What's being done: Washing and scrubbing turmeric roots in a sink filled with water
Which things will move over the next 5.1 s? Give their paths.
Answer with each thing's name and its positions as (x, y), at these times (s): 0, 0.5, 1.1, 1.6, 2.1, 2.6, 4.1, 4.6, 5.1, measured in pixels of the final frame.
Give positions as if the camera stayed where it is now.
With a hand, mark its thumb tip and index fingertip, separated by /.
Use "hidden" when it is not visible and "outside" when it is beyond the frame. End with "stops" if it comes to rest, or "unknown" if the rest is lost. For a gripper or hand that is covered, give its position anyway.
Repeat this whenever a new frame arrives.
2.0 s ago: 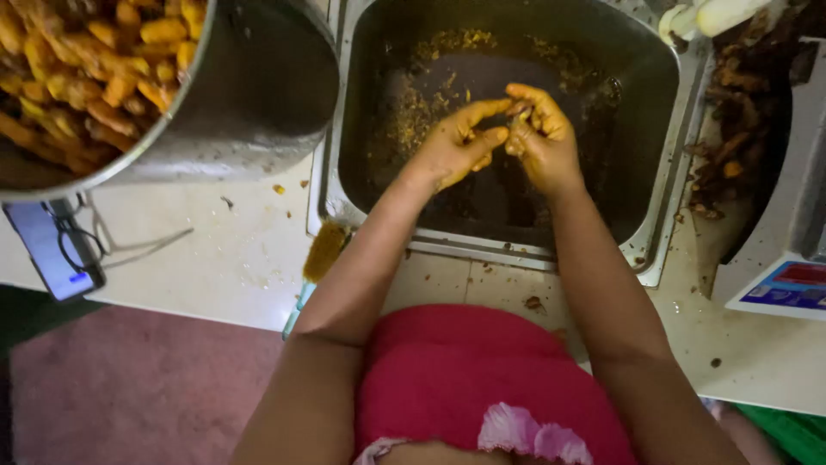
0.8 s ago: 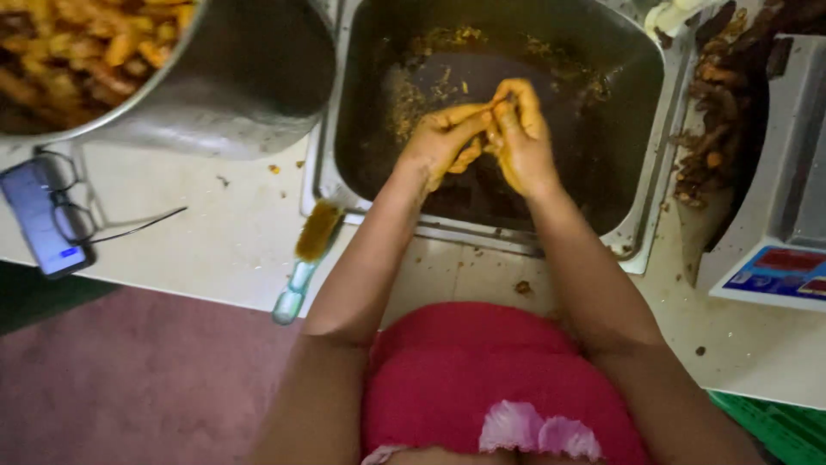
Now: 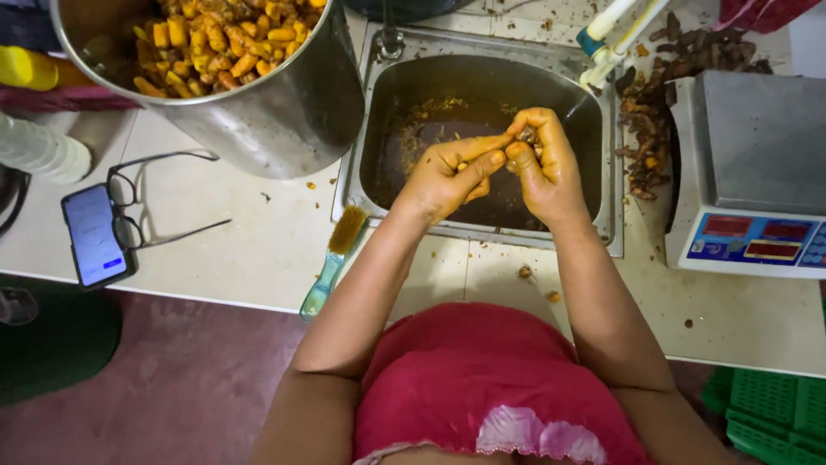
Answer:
small dark-handled knife: (474, 135) (465, 138) (479, 173) (464, 151) (461, 170) (473, 177) (490, 144) (484, 144) (481, 133)
small handful of turmeric root: (527, 137) (519, 162) (515, 176) (490, 155) (511, 176) (502, 178) (513, 129) (510, 121) (506, 130)
left hand: (502, 158)/(513, 138) (485, 139)/(477, 142) (483, 155)/(495, 165) (468, 134)/(477, 142) (466, 155)/(473, 151) (478, 173)/(484, 160) (498, 147)/(504, 128) (493, 148)/(500, 129) (480, 135)/(486, 117)
right hand: (517, 139)/(518, 126) (531, 143)/(523, 136) (510, 172)/(508, 166) (507, 138)/(496, 137) (514, 152)/(504, 153) (500, 155)/(495, 159) (504, 131)/(505, 119) (503, 126)/(502, 119) (519, 123)/(497, 114)

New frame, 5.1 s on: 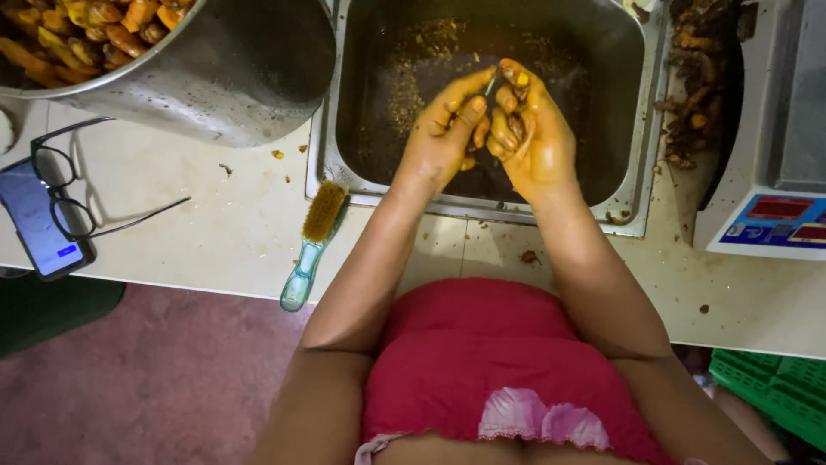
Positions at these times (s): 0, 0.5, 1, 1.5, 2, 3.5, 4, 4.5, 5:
small dark-handled knife: (483, 98) (463, 128) (480, 128) (475, 123) (482, 115) (484, 116) (497, 113) (476, 123) (487, 118)
small handful of turmeric root: (518, 93) (505, 101) (526, 101) (526, 98) (532, 90) (538, 94) (537, 82) (532, 91) (531, 92)
left hand: (482, 103)/(491, 74) (486, 126)/(497, 81) (497, 124)/(502, 87) (499, 122)/(504, 101) (506, 109)/(513, 86) (504, 121)/(526, 71) (500, 118)/(511, 56) (499, 123)/(519, 81) (499, 118)/(510, 97)
right hand: (536, 86)/(507, 67) (505, 110)/(495, 78) (507, 100)/(520, 93) (508, 105)/(516, 88) (518, 92)/(521, 71) (526, 101)/(520, 83) (535, 91)/(548, 32) (517, 95)/(517, 68) (517, 93)/(512, 72)

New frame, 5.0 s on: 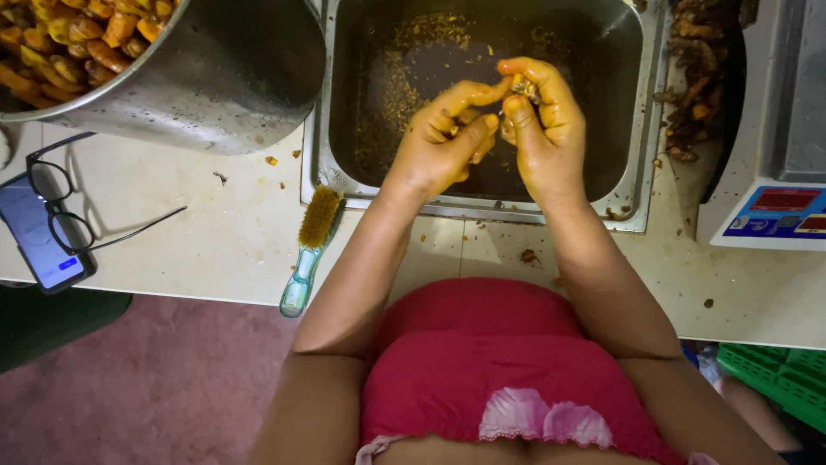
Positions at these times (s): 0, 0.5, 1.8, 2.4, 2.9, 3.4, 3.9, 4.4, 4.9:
small dark-handled knife: (480, 119) (476, 105) (466, 132) (472, 128) (475, 110) (477, 112) (467, 126) (481, 108) (476, 120)
small handful of turmeric root: (524, 92) (505, 98) (520, 107) (521, 96) (510, 92) (507, 91) (498, 101) stops
left hand: (493, 118)/(503, 97) (473, 112)/(484, 103) (488, 126)/(492, 104) (500, 122)/(501, 100) (478, 114)/(483, 78) (473, 120)/(484, 77) (483, 126)/(492, 93) (482, 114)/(498, 83) (481, 121)/(493, 88)
right hand: (509, 93)/(504, 71) (499, 98)/(490, 71) (502, 106)/(505, 100) (504, 102)/(508, 91) (511, 96)/(514, 48) (516, 99)/(503, 68) (500, 112)/(483, 75) (508, 97)/(494, 70) (500, 118)/(494, 75)

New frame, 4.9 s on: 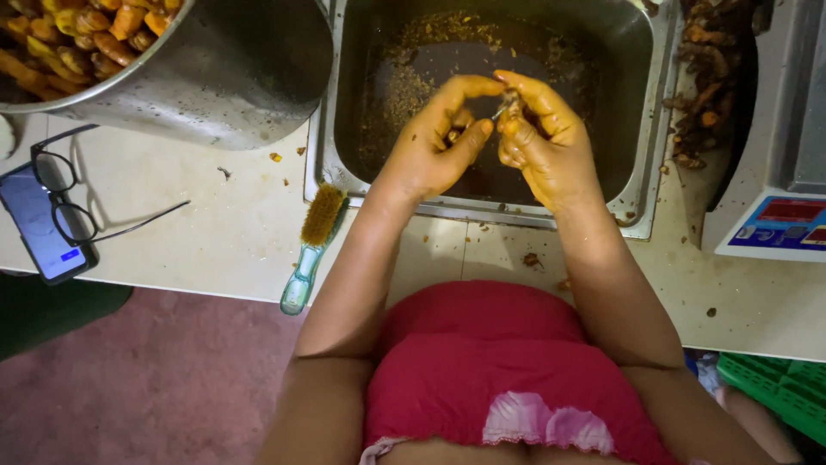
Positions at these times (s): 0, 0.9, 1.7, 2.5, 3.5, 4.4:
small dark-handled knife: (483, 123) (476, 133) (477, 128) (490, 127) (500, 119) (511, 124)
small handful of turmeric root: (511, 103) (525, 107) (521, 106) (518, 103) (540, 93) (556, 115)
left hand: (488, 124)/(501, 91) (501, 139)/(511, 104) (507, 129)/(514, 100) (490, 133)/(501, 89) (515, 121)/(529, 97) (523, 127)/(517, 96)
right hand: (507, 122)/(502, 77) (517, 124)/(514, 78) (514, 117)/(506, 66) (509, 124)/(515, 74) (533, 103)/(540, 70) (541, 114)/(535, 109)

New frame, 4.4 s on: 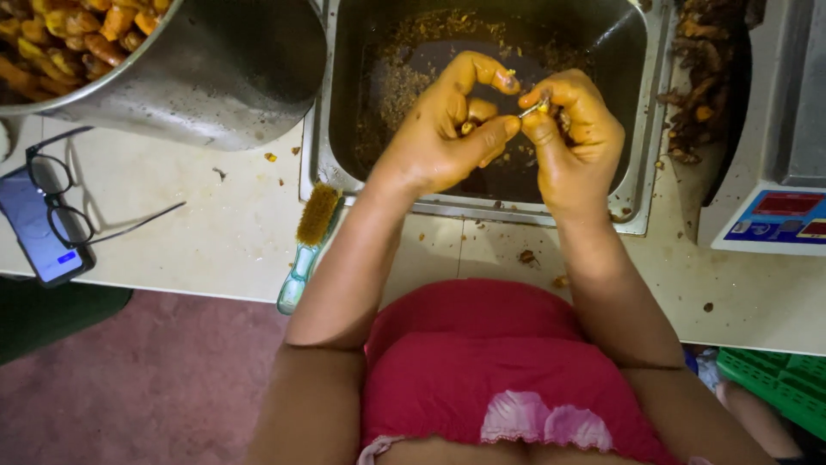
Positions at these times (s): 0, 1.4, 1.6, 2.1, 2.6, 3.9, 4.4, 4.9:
small dark-handled knife: (503, 120) (496, 111) (495, 116) (491, 121) (495, 111) (497, 128) (469, 79) (464, 123)
small handful of turmeric root: (547, 110) (533, 87) (524, 85) (528, 86) (527, 85) (528, 100) (527, 96) (519, 127)
left hand: (515, 123)/(508, 91) (499, 119)/(503, 72) (498, 123)/(504, 72) (501, 123)/(511, 93) (499, 117)/(505, 86) (511, 131)/(510, 109) (473, 74)/(486, 68) (478, 129)/(474, 132)
right hand: (533, 110)/(527, 105) (524, 90)/(529, 72) (525, 97)/(523, 60) (519, 96)/(527, 67) (537, 95)/(524, 59) (527, 107)/(520, 77) (576, 70)/(506, 52) (599, 109)/(523, 81)

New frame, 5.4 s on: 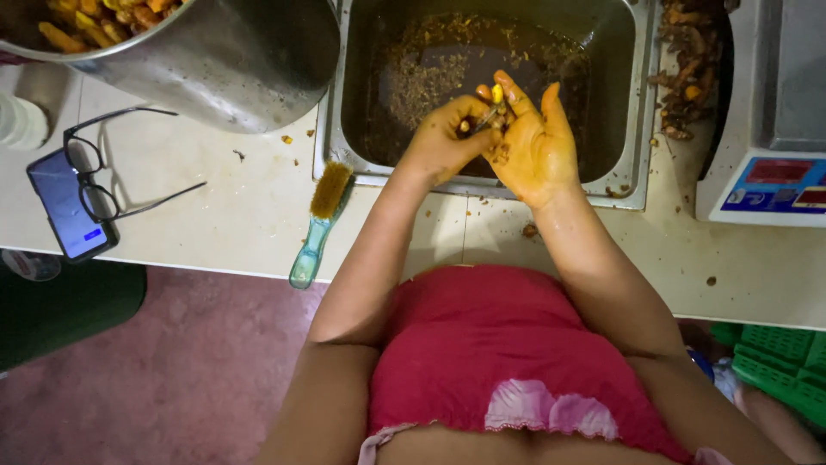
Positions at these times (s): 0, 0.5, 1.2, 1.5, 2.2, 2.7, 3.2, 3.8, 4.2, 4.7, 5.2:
small dark-handled knife: (479, 121) (469, 91) (485, 99) (477, 90) (488, 102) (486, 90) (491, 89) (481, 100) (490, 65) (490, 99) (491, 80)
small handful of turmeric root: (498, 106) (495, 93) (511, 91) (521, 93) (508, 85) (509, 81) (516, 81) (512, 80) stops
left hand: (497, 133)/(491, 126) (480, 95)/(483, 94) (480, 106)/(483, 76) (480, 94)/(475, 81) (490, 106)/(490, 84) (491, 93)/(496, 92) (496, 95)/(498, 85) (502, 98)/(497, 66) (491, 67)/(503, 60) (496, 103)/(498, 72) (495, 86)/(500, 76)
right hand: (555, 86)/(498, 77) (490, 102)/(489, 75) (508, 95)/(495, 62) (511, 93)/(499, 56) (498, 96)/(489, 59) (501, 83)/(495, 72) (504, 82)/(499, 68) (506, 87)/(503, 47) (514, 69)/(510, 30) (518, 89)/(506, 51) (506, 87)/(505, 46)

